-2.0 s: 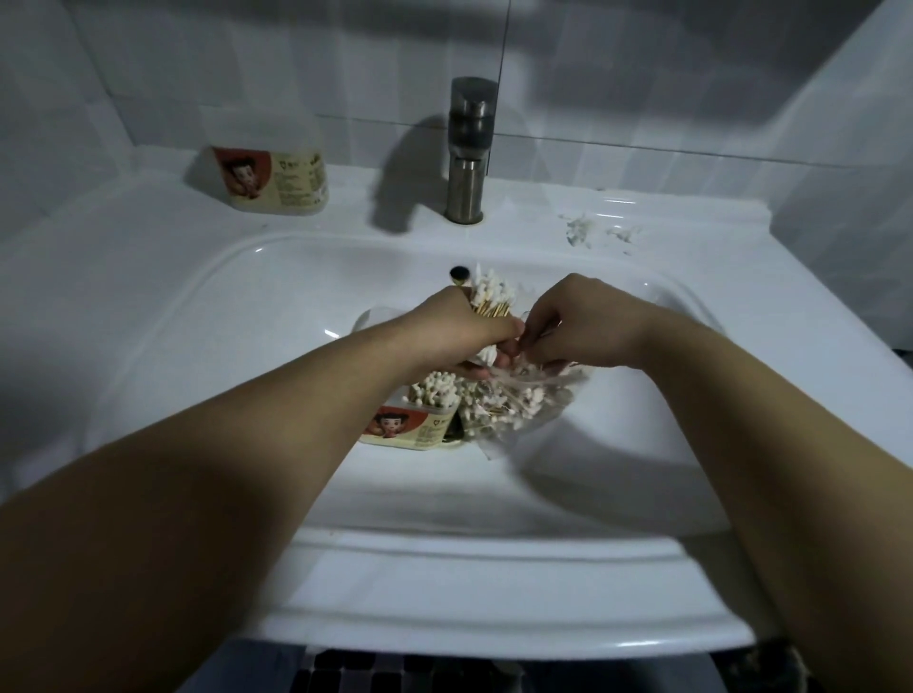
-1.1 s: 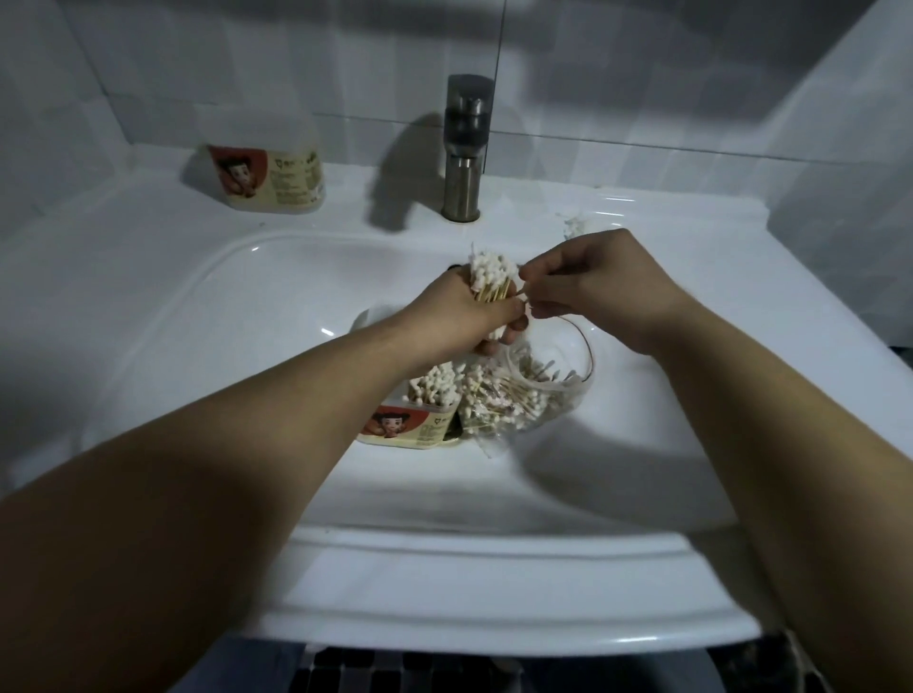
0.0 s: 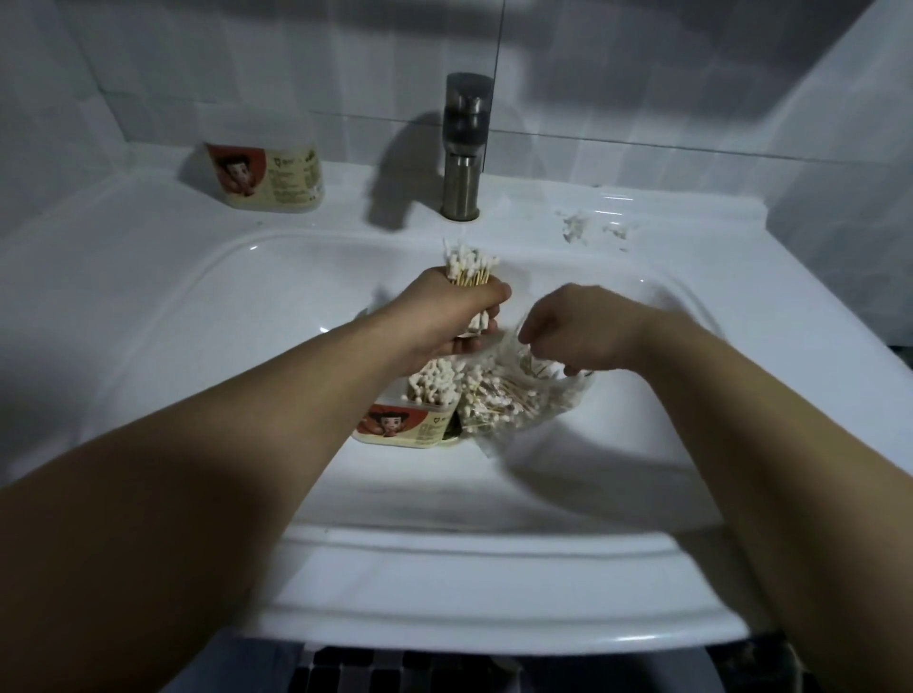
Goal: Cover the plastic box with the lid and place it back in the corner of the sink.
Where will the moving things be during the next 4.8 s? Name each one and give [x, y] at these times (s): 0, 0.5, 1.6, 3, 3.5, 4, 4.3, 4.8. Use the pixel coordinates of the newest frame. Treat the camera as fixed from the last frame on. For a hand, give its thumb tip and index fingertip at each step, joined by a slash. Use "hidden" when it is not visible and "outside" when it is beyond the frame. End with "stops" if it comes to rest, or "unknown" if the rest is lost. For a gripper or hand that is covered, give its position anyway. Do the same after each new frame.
large bundle of cotton swabs: [471, 279] [479, 285] [484, 287] [482, 295] [479, 288] [477, 281] [476, 278] [454, 255]
small bunch of cotton swabs: hidden hidden hidden [563, 273] [557, 273] [548, 269] [541, 265] [550, 264]
left hand: [506, 288]/[501, 294] [515, 302]/[512, 303] [507, 306]/[501, 303] [499, 323]/[498, 325] [505, 309]/[499, 306] [533, 296]/[515, 294] [516, 296]/[517, 290] [490, 255]/[487, 264]
right hand: [541, 343]/[517, 341] [521, 385]/[514, 379] [533, 329]/[506, 314] [565, 267]/[560, 274] [567, 256]/[559, 258] [546, 265]/[542, 267] [548, 259]/[544, 261] [563, 255]/[554, 257]

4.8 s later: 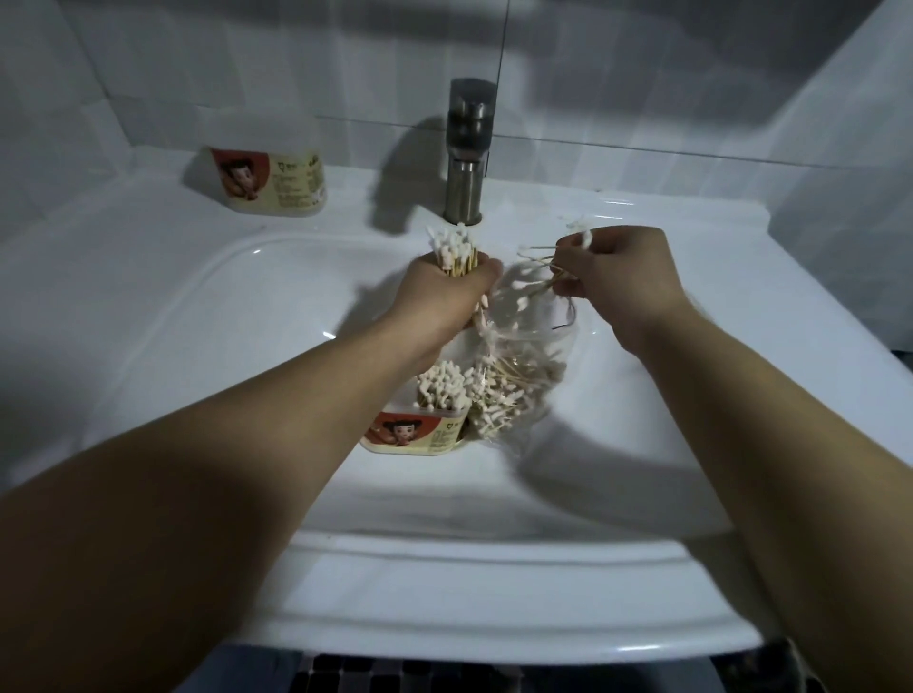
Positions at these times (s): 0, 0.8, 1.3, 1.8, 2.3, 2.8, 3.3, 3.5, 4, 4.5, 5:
large bundle of cotton swabs: [456, 260] [496, 283] [492, 288] [467, 258] [496, 283] [487, 280] [490, 278] [485, 282] [488, 287] [515, 313] [502, 317]
small bunch of cotton swabs: [552, 269] [547, 275] [539, 280] [553, 277] [541, 290] [544, 281] hidden hidden hidden hidden hidden
left hand: [493, 260]/[490, 268] [518, 295]/[519, 297] [518, 299]/[515, 305] [498, 254]/[491, 253] [518, 295]/[522, 284] [520, 282]/[523, 282] [528, 291]/[530, 293] [523, 292]/[532, 297] [522, 314]/[528, 314] [547, 368]/[541, 348] [530, 366]/[514, 310]
right hand: [565, 260]/[557, 262] [537, 260]/[536, 263] [527, 270]/[526, 276] [551, 272]/[547, 281] [529, 279]/[519, 274] [538, 253]/[540, 239] [515, 273]/[505, 246] [477, 345]/[491, 228] [478, 310]/[487, 247] [511, 274]/[501, 290] [485, 274]/[497, 313]

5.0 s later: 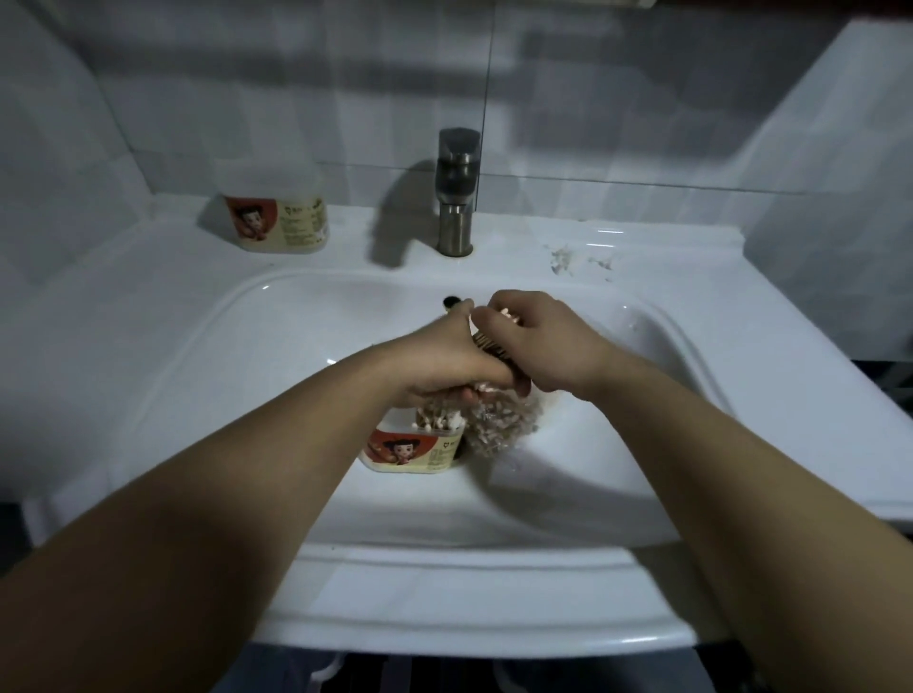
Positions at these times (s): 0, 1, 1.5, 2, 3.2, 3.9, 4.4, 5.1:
clear plastic box with red and yellow label: [414, 440] [414, 440] [414, 440] [401, 435] [383, 430] [404, 424] [407, 420] [411, 419]
large bundle of cotton swabs: [492, 340] [463, 329] [429, 355] [402, 398] [381, 409] [392, 402] [392, 402] hidden
left hand: [518, 386]/[504, 334] [434, 265]/[487, 287] [372, 295]/[383, 309] [376, 351]/[375, 326] [372, 346]/[377, 327] [376, 337]/[384, 322] [373, 350]/[388, 337] [381, 378]/[379, 379]
right hand: [473, 303]/[485, 338] [477, 280]/[458, 298] [425, 299]/[430, 324] [394, 348]/[407, 364] [352, 478]/[372, 364] [451, 320]/[435, 297] [458, 316]/[463, 352] [477, 394]/[483, 381]

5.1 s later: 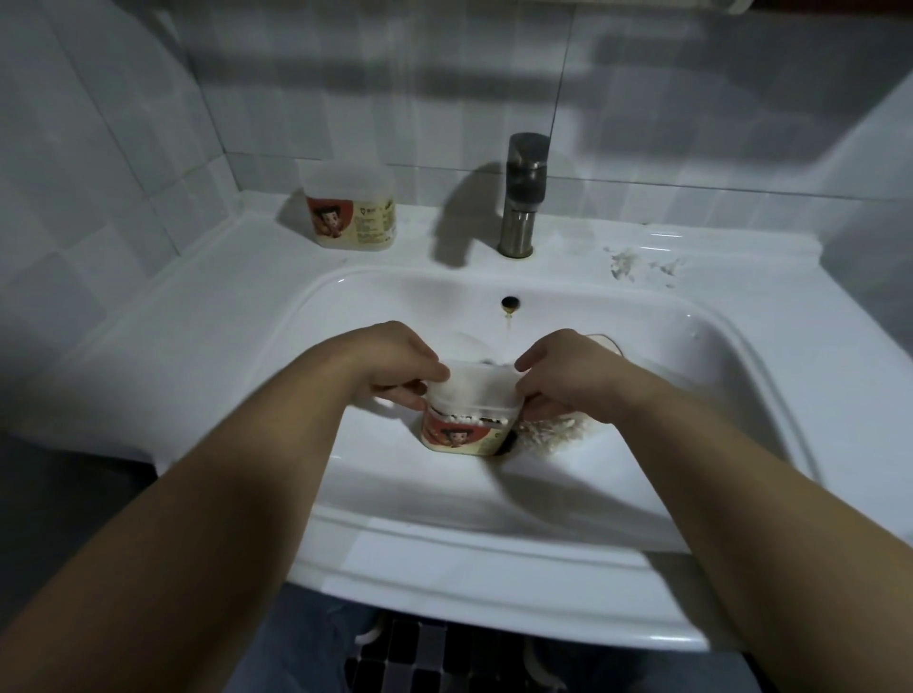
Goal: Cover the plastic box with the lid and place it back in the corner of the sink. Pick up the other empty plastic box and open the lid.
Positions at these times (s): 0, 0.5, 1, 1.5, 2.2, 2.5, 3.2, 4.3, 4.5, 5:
clear plastic box with red and yellow label: [471, 414] [471, 414] [468, 415] [466, 355] [306, 253] [256, 232] [248, 226] stops
empty clear plastic box with red and yellow label: [349, 207] [349, 207] [349, 207] [349, 207] [349, 207] [349, 207] [349, 207] [331, 199] [339, 202] [412, 263]
left hand: [444, 374]/[442, 375] [441, 385]/[444, 376] [438, 386]/[444, 374] [427, 325]/[437, 322] [264, 201]/[277, 221] [187, 181]/[209, 201] [182, 190]/[209, 201] [222, 221]/[193, 190] [228, 238]/[198, 215] [426, 284]/[402, 233]
right hand: [534, 395]/[538, 382] [520, 410]/[528, 395] [489, 425]/[483, 375] [471, 361]/[472, 304] [321, 243]/[319, 213] [266, 236]/[267, 195] [274, 222]/[263, 196] [355, 221]/[375, 194] [350, 217]/[382, 190] [447, 271]/[460, 240]

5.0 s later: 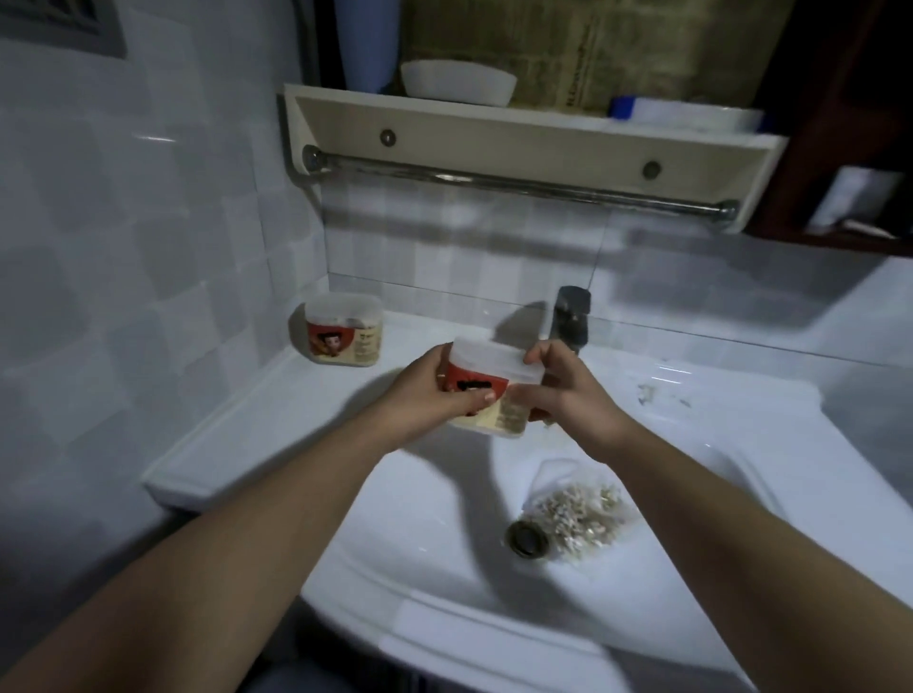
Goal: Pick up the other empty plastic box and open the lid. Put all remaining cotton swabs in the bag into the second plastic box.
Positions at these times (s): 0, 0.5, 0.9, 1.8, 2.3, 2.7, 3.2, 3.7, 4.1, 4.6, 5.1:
empty clear plastic box with red and yellow label: [492, 387] [567, 459] [564, 473] [518, 507] [541, 530] stops
clear plastic bag of cotton swabs: [575, 512] [575, 512] [575, 512] [581, 514] [612, 477] [591, 497] [594, 514] [594, 531] [594, 531] [594, 522] [602, 521]
left hand: [497, 402]/[477, 358] [557, 477]/[539, 402] [554, 502]/[555, 423] [507, 535]/[488, 459] [536, 496]/[497, 456] [605, 459]/[581, 442] [566, 457]/[586, 457] [568, 478]/[582, 469] [577, 484]/[583, 473] [571, 484]/[578, 478] [597, 474]/[608, 448]
right hand: [514, 393]/[526, 371] [609, 376]/[583, 408] [601, 384]/[575, 418] [590, 515]/[593, 470] [642, 437]/[626, 428] [617, 437]/[613, 429] [608, 479]/[584, 468] [573, 498]/[581, 506] [586, 500]/[580, 501] [604, 467]/[604, 464] [603, 453]/[600, 448]

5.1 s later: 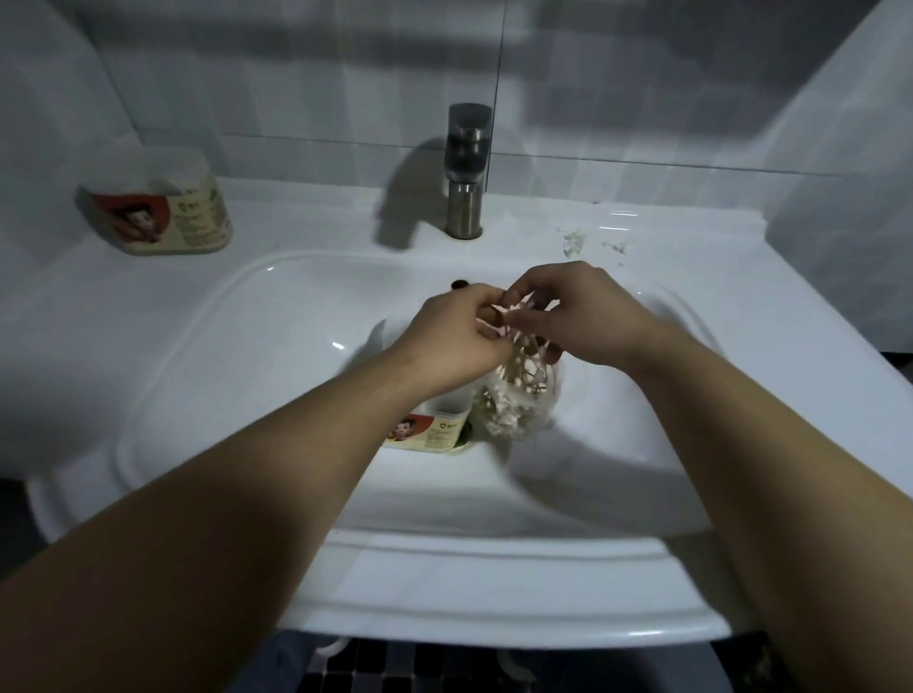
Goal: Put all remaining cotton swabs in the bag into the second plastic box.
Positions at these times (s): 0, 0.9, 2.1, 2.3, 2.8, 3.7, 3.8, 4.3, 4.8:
small bunch of cotton swabs: [519, 332] [508, 320] [509, 296] [509, 295] [459, 268] [478, 285] [472, 278] [485, 295] [477, 295]
left hand: [506, 340]/[518, 308] [492, 307]/[502, 303] [500, 301]/[518, 322] [500, 301]/[525, 316] [469, 262]/[483, 249] [472, 265]/[498, 281] [469, 267]/[493, 282] [485, 291]/[502, 311] [477, 289]/[494, 308]
right hand: [513, 314]/[510, 309] [531, 319]/[531, 316] [524, 279]/[526, 260] [541, 264]/[529, 254] [484, 306]/[506, 330] [496, 330]/[506, 354] [519, 330]/[511, 349] [495, 374]/[515, 378] [511, 326]/[516, 323]

